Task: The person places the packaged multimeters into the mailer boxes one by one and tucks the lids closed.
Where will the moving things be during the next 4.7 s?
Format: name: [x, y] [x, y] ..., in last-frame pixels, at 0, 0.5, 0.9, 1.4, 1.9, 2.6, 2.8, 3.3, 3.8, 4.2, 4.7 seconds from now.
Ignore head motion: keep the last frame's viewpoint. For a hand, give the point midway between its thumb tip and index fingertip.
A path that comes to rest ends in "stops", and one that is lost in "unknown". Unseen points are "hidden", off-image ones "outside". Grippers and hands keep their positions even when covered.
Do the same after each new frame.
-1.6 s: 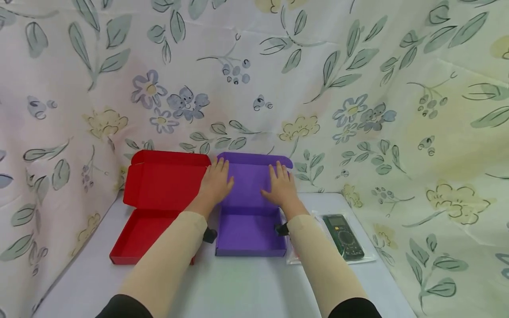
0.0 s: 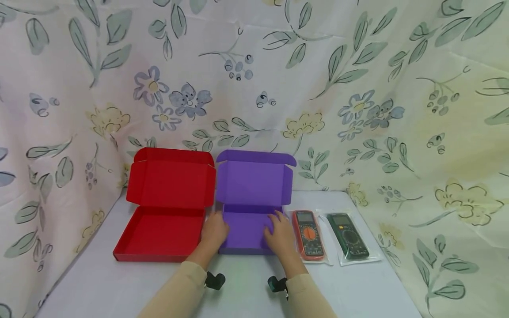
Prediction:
bagged orange-red multimeter: [309, 235] [309, 235] [305, 233] [304, 231] [305, 232] [313, 231] [312, 231] [296, 226] [284, 225] [269, 221] [260, 218]
right hand: [268, 222] [302, 220] [307, 231] [308, 232] [311, 234] [318, 234] [316, 234] [296, 231] [283, 231] [271, 231] [259, 228]

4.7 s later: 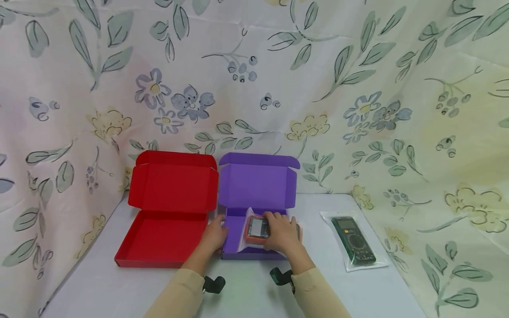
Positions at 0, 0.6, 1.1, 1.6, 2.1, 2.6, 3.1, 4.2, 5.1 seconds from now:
bagged orange-red multimeter: [270, 231] [262, 229] [256, 227] [254, 227] [254, 228] [253, 227] [254, 228] [258, 232] [262, 234]
left hand: [225, 224] [226, 225] [226, 224] [226, 225] [225, 225] [225, 225] [226, 226] [223, 216] [226, 205]
right hand: [263, 232] [255, 231] [248, 230] [246, 231] [245, 231] [242, 232] [244, 232] [256, 221] [294, 206]

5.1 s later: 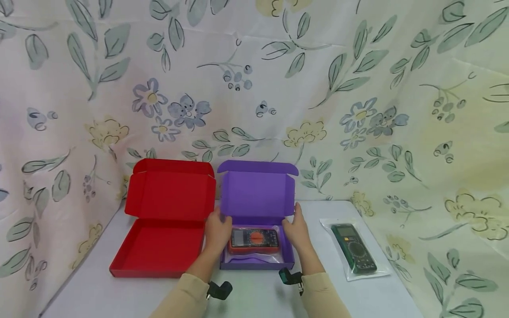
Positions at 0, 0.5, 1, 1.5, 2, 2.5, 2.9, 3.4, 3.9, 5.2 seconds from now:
purple mailer box: [257, 220] [257, 220] [257, 220] [257, 224] [257, 232] [258, 236] [257, 241] stops
left hand: [223, 212] [228, 210] [227, 212] [222, 216] [222, 219] [223, 224] [220, 231] [219, 221] [220, 225] [223, 238]
right hand: [292, 212] [287, 213] [286, 215] [290, 218] [291, 223] [293, 229] [295, 237] [293, 237] [295, 234] [289, 241]

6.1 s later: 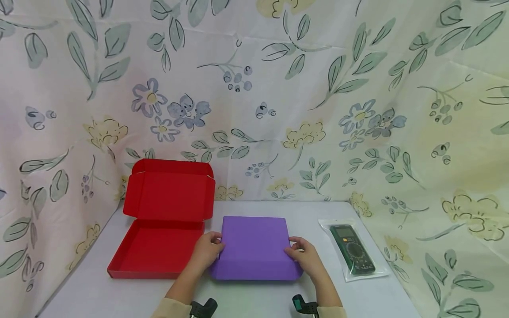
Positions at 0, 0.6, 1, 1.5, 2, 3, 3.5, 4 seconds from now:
left hand: [221, 242] [221, 244] [221, 245] [219, 256] [218, 263] [220, 268] [218, 267] [216, 262]
right hand: [287, 247] [287, 248] [287, 248] [294, 258] [293, 265] [290, 268] [288, 270] [292, 261]

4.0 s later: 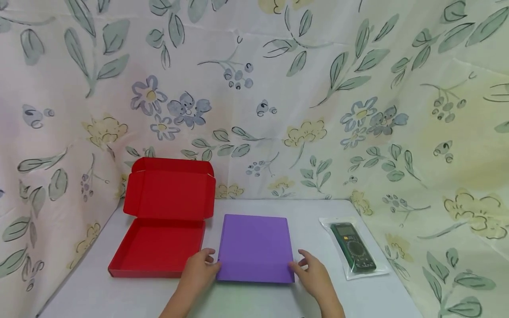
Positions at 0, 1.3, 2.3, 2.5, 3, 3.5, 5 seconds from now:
purple mailer box: [255, 247] [255, 245] [261, 242] [269, 239] [287, 228] [295, 218] [298, 215]
left hand: [217, 261] [225, 266] [232, 260] [241, 257] [259, 246] [270, 234] [274, 230]
right hand: [293, 260] [285, 267] [292, 263] [297, 259] [311, 245] [319, 231] [351, 252]

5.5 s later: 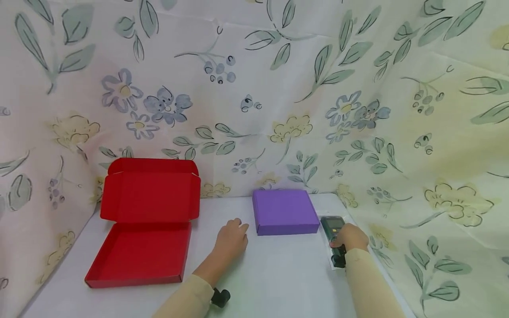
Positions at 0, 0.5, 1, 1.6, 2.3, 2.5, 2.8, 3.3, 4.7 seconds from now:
red mailer box: [147, 223] [147, 223] [147, 223] [148, 223] [149, 223] [152, 224] [164, 225] [186, 226] [224, 228]
left hand: [245, 233] [217, 241] [171, 242] [106, 243] [100, 249] [103, 250] [115, 251] [139, 251] [186, 252]

